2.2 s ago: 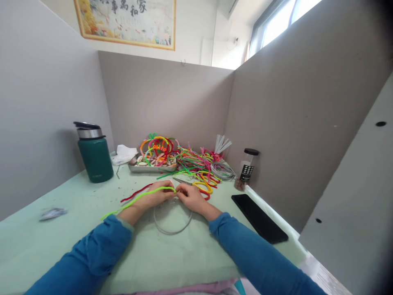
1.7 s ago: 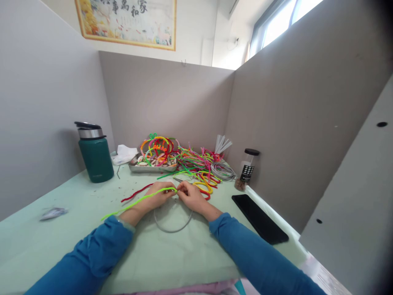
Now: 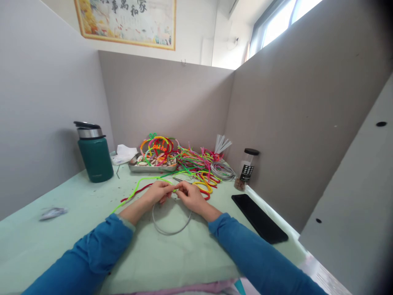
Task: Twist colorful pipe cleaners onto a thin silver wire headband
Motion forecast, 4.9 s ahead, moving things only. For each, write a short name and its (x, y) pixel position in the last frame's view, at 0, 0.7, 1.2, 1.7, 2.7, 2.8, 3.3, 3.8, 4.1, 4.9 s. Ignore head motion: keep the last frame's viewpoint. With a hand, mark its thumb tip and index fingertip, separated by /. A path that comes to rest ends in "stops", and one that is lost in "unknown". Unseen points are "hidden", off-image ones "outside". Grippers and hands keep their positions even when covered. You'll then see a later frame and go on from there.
neon green pipe cleaner: (141, 181) (148, 177) (147, 185) (152, 180) (152, 176) (151, 178) (158, 177) stops
left hand: (176, 186)/(170, 196) (176, 186)/(173, 189) (175, 187)/(176, 187) (174, 189)/(177, 188) (176, 190)/(175, 194) (176, 190)/(175, 194) (176, 191)/(173, 196) stops

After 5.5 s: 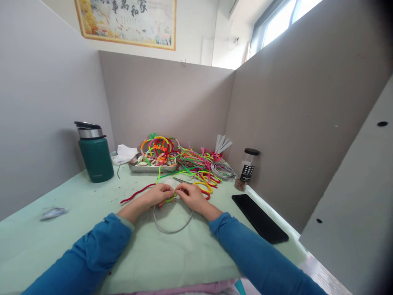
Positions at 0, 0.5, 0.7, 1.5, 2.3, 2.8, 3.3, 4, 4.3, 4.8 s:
neon green pipe cleaner: (159, 178) (161, 179) (165, 179) (154, 179) (149, 195) (149, 195) (149, 192) (151, 186) (151, 183) (151, 180)
red pipe cleaner: (141, 190) (141, 190) (144, 190) (161, 197) (154, 210) stops
left hand: (177, 193)/(172, 198) (172, 196)/(173, 197) (174, 197)/(173, 197) (167, 172)/(173, 186) (176, 194)/(174, 192) (176, 193)/(176, 193) (175, 191)/(174, 196) (176, 192)/(171, 197) (178, 191)/(170, 197) (175, 188)/(169, 194)

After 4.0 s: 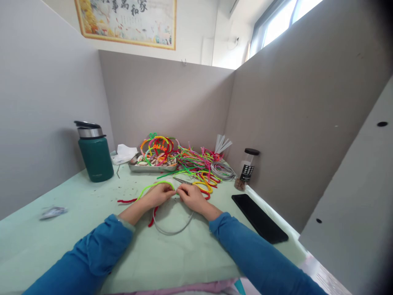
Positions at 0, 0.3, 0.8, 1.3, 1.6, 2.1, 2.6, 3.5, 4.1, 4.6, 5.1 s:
neon green pipe cleaner: (151, 186) (152, 183) (151, 180) (152, 179) (152, 180) (152, 178) (150, 178) (174, 192) (143, 192) (148, 186) (148, 187)
left hand: (176, 192)/(171, 197) (178, 191)/(171, 198) (175, 189)/(169, 194) (176, 188)/(171, 192) (177, 189)/(171, 193) (176, 187)/(172, 192) (175, 187)/(172, 188) (176, 188)/(177, 191) (176, 190)/(178, 192) (176, 191)/(175, 195) (172, 194)/(173, 194)

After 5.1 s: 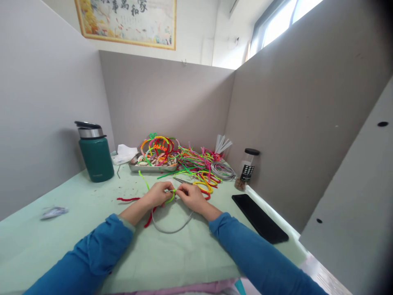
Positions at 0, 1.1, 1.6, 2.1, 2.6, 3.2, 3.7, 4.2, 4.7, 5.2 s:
neon green pipe cleaner: (148, 187) (153, 188) (149, 190) (149, 190) (151, 186) (152, 183) (151, 180) (152, 179) (135, 202) (143, 191)

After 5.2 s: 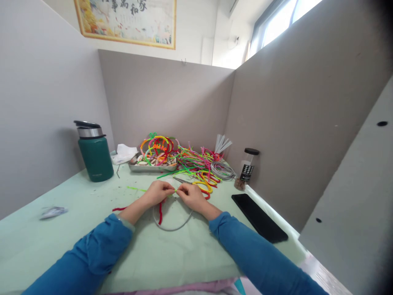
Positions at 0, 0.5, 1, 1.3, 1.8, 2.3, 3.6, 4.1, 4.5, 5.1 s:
neon green pipe cleaner: (142, 190) (144, 189) (144, 189) (144, 190) (172, 198) (162, 190) (149, 190) stops
left hand: (176, 191)/(174, 194) (177, 192)/(171, 197) (175, 195)/(175, 197) (173, 195)/(174, 195) (178, 196)/(174, 195) (177, 182)/(176, 189) (176, 191)/(174, 195) stops

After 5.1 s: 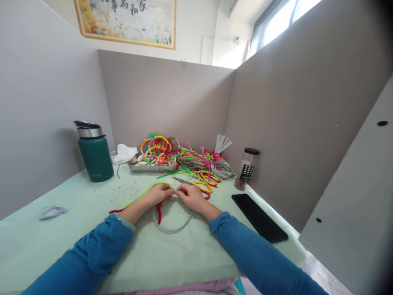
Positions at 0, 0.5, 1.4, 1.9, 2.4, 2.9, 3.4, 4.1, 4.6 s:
neon green pipe cleaner: (148, 188) (148, 187) (148, 185) (148, 184) (152, 178) (153, 178) (175, 189) stops
left hand: (177, 190)/(172, 198) (177, 190)/(172, 199) (177, 189)/(172, 197) (176, 190)/(171, 199) (175, 185)/(172, 190) (175, 187)/(176, 187) (175, 188)/(175, 190) (175, 190)/(178, 191) (173, 189)/(175, 188)

